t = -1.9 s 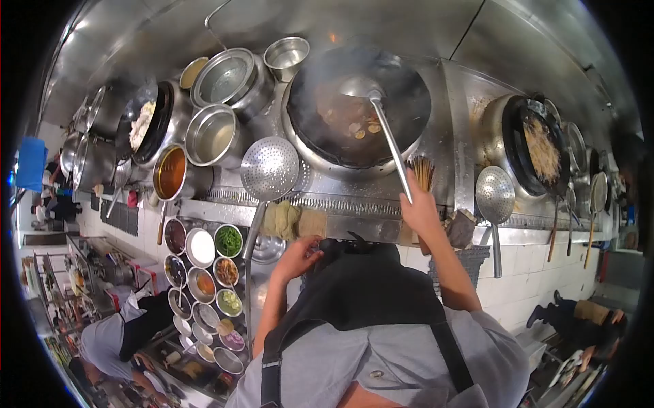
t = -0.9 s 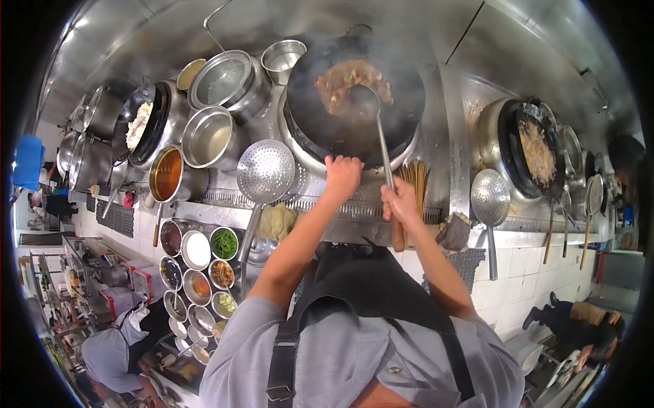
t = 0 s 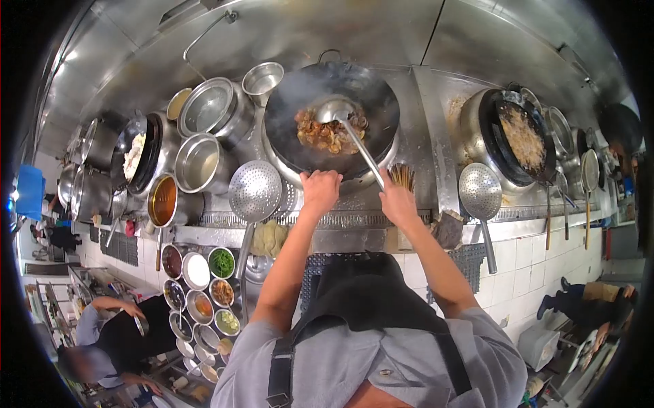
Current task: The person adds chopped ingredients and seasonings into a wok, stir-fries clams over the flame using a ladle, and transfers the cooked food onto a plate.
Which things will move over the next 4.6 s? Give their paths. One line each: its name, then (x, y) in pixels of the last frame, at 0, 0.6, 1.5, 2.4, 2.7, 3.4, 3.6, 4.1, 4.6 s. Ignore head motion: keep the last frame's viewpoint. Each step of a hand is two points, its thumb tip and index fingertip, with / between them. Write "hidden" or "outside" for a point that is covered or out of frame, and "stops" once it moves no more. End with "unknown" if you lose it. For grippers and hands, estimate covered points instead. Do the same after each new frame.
steel ladle with wooden handle: (361, 149) (376, 173) stops
metal spatula with wooden handle: (548, 214) (548, 214) (548, 214) (548, 214) (552, 200) (580, 198) (579, 204) stops
left hand: (339, 177)/(333, 183) (356, 202)/(358, 192) (517, 247)/(521, 236) (519, 250)/(516, 239) (520, 256)/(520, 237) (493, 274)/(490, 264) (460, 303)/(453, 299) (459, 309)/(451, 305) (481, 317)/(475, 313)
right hand: (383, 194)/(385, 169) (437, 285)/(445, 271) (517, 329)/(517, 328) (556, 246)/(559, 236) (546, 228)/(550, 219) (580, 220)/(577, 213) (576, 214)/(575, 215) (574, 224)/(571, 220) (573, 222)/(571, 210)

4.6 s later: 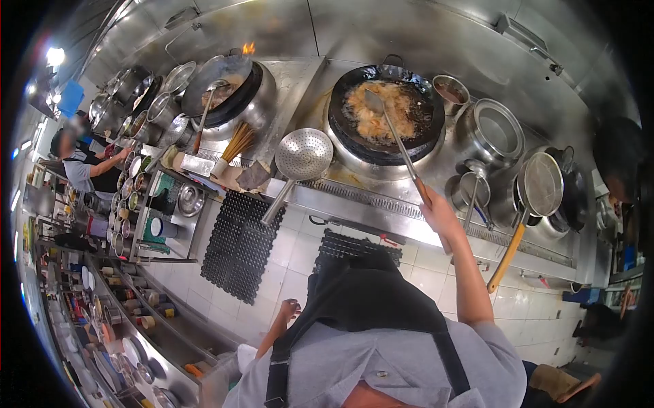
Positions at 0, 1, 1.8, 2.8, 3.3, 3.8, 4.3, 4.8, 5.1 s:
steel ladle with wooden handle: (204, 115) (204, 115) (204, 115) (204, 115) (204, 115) (204, 115) (204, 110) (182, 108) (184, 119)
metal spatula with wooden handle: (406, 158) (451, 191) hidden hidden hidden (430, 213) stops
small steel tasting spoon: hidden hidden hidden hidden hidden hidden (209, 103) (230, 84) (236, 64)
left hand: (298, 304)/(297, 297) (302, 316)/(299, 310) (218, 309)/(218, 308) (92, 374)/(89, 373) (93, 373)/(94, 374) (129, 210)/(131, 203) (196, 136)/(204, 135) (170, 132)/(173, 133) (157, 156)/(164, 152)
right hand: (422, 207)/(423, 188) (442, 219)/(452, 198) (245, 215)/(248, 215) (164, 245)/(167, 241) (156, 248)/(159, 245) (132, 201)/(133, 198) (209, 112)/(213, 111) (235, 83)/(238, 83) (241, 66)/(242, 66)

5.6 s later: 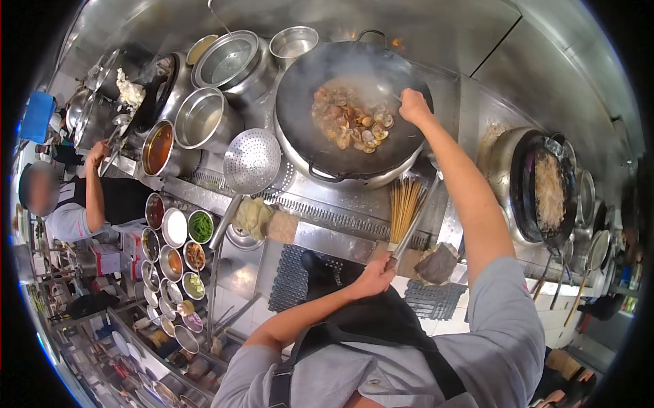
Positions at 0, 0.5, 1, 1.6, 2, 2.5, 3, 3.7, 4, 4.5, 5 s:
steel ladle with wooden handle: (419, 214) (428, 219) (426, 227) stops
small steel tasting spoon: (391, 94) (394, 94) (222, 270) outside outside outside (219, 81) hidden hidden hidden hidden
left hand: (396, 271)/(396, 257) (405, 283)/(409, 261) (201, 331)/(194, 320) outside outside outside (166, 307)/(153, 293) (176, 316)/(168, 304) (195, 371)/(189, 367) outside outside
right hand: (407, 105)/(404, 102) (411, 107)/(408, 105) (258, 278)/(250, 267) outside outside outside (226, 80)/(229, 76) (245, 60)/(248, 59) (212, 121)/(205, 117) outside (235, 371)/(229, 368)

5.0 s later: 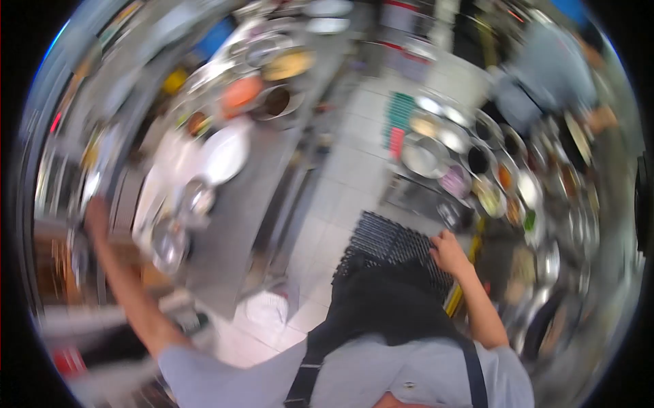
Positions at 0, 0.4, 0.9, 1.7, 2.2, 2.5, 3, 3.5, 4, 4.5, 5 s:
steel ladle with wooden handle: (493, 379) (493, 379) (495, 387) (587, 263) (588, 293) (590, 283) (596, 268) (562, 243) (540, 229) stops
thin metal seasoning spoon: (513, 212) (513, 212) (513, 212) (513, 212) (515, 212) (505, 203) (505, 201) (513, 198) (516, 193) stops
left hand: (98, 201)/(94, 197) (328, 201)/(325, 184) (517, 294)/(520, 292) (548, 243)/(548, 239) (530, 215)/(528, 213) (519, 200)/(518, 202) (519, 196)/(517, 198) (524, 194)/(523, 198) stops
right hand: (433, 253)/(432, 242) (496, 359)/(501, 362) (474, 380)/(479, 386) (589, 269)/(588, 267) (571, 308)/(576, 305) (586, 289)/(585, 288) (599, 269)/(598, 265) (565, 265)/(562, 252) (534, 252)/(541, 244) (532, 255)/(537, 246) (538, 254)/(539, 242)

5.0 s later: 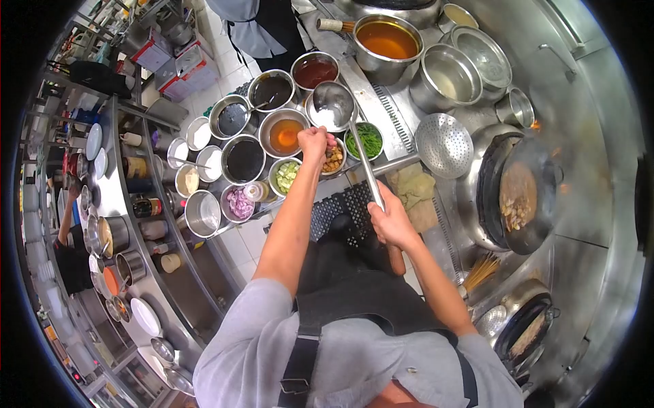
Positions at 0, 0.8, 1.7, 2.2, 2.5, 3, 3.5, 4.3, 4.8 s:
steel ladle with wooden handle: (365, 162) (364, 167) (531, 283) (537, 286) (539, 271) (536, 256) (522, 235) (518, 254) (514, 264)
olive green cloth: (414, 186) (414, 186) (415, 182) (436, 223) (437, 247) (442, 210) (444, 222) (493, 225) (485, 237)
left hand: (325, 126)/(328, 133) (324, 128)/(327, 134) (417, 200)/(436, 178) (438, 221)/(442, 211) (447, 228)/(451, 233) (453, 193)/(461, 202) (451, 209)/(460, 212) (505, 215)/(500, 220) (494, 233)/(492, 231)
right hand: (373, 207)/(371, 182) (371, 203)/(363, 189) (514, 303)/(517, 286) (523, 308)/(527, 293) (528, 290)/(529, 280) (525, 270)/(527, 266) (508, 254)/(513, 241) (498, 283)/(517, 271) (493, 297)/(510, 284)

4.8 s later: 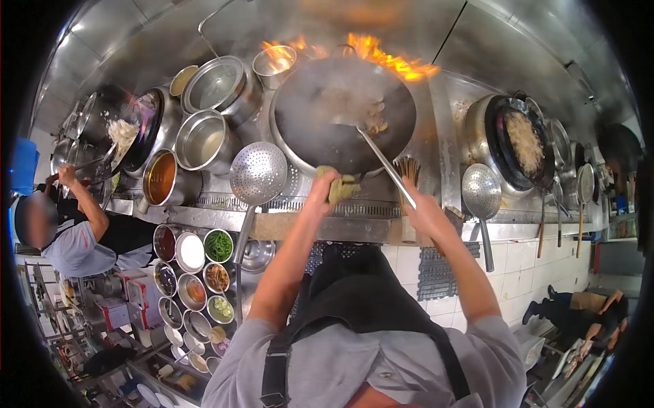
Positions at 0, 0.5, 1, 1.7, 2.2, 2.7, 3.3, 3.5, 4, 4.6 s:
steel ladle with wooden handle: (386, 165) (386, 184) (383, 158) (389, 165) (382, 146) (169, 183) (172, 177) (228, 154) (410, 136) (383, 152)
olive green cloth: (338, 188) (337, 183) (334, 203) (338, 194) (298, 239) (215, 287) (209, 278) (234, 269) (339, 186) (337, 216)
left hand: (338, 176)/(341, 174) (338, 169)/(340, 170) (334, 194)/(339, 189) (335, 185)/(337, 182) (295, 223)/(315, 217) (228, 278)/(245, 260) (220, 268)/(236, 253) (238, 262)/(257, 248) (324, 168)/(340, 170) (338, 201)/(342, 196)
right hand: (408, 208)/(409, 178) (416, 228)/(413, 197) (404, 206)/(407, 177) (413, 218)/(415, 189) (401, 193)/(394, 174) (187, 192)/(184, 178) (191, 184)/(187, 187) (269, 170)/(250, 170) (416, 171)/(418, 148) (404, 202)/(406, 171)

